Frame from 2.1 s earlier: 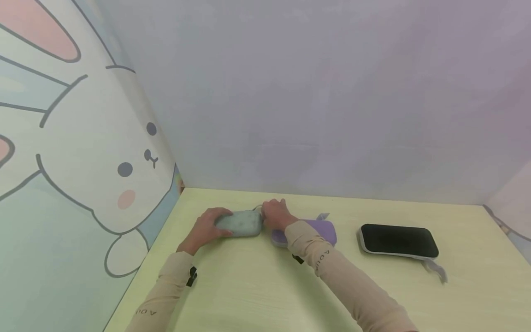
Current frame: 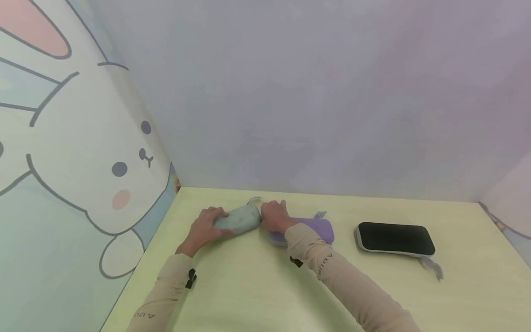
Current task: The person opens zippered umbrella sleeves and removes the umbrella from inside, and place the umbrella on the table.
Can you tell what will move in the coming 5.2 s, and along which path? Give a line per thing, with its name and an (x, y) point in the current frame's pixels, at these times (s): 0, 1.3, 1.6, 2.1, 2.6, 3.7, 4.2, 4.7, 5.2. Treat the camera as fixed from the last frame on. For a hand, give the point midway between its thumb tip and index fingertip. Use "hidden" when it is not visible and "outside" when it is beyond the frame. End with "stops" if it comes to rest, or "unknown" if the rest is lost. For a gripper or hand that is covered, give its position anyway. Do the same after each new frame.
right hand: (266, 221) (264, 225) (263, 225) (263, 226) (262, 227) (260, 230) (260, 231) stops

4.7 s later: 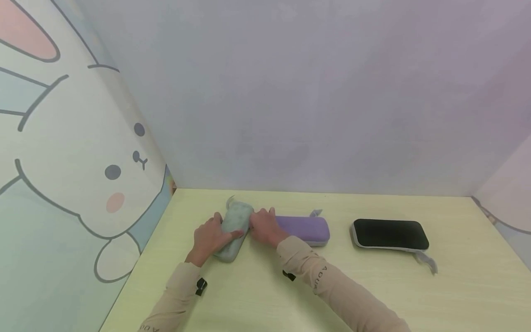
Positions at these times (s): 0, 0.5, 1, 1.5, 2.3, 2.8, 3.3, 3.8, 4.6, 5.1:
left hand: (230, 232) (230, 233) (229, 233) (229, 233) (230, 234) (230, 230) (230, 228) (228, 227) (224, 223) (220, 218)
right hand: (256, 233) (256, 235) (256, 238) (255, 239) (253, 242) (253, 246) (255, 248) (255, 249) stops

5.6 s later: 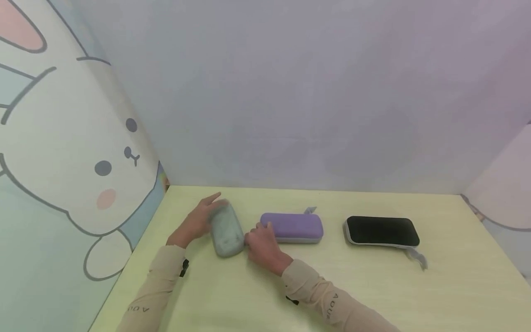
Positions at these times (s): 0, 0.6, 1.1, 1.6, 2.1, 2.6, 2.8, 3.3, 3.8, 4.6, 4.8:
left hand: (214, 215) (215, 221) (211, 223) (209, 227) (209, 228) (207, 228) stops

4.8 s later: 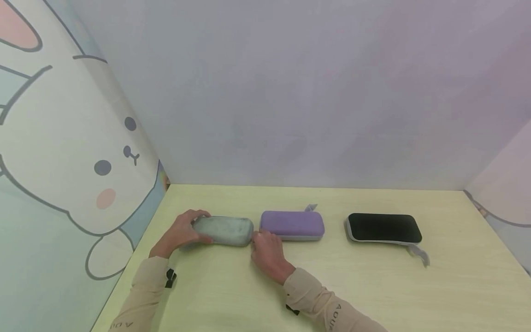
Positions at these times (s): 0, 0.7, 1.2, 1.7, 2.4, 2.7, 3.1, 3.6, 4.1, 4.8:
left hand: (209, 231) (209, 232) (210, 234) (209, 237) (204, 241) (203, 242) (203, 244) (206, 249) (208, 253) (212, 253)
right hand: (258, 250) (259, 250) (259, 250) (257, 250) (254, 255) (253, 254) (252, 252) (249, 249) (247, 247) (239, 247)

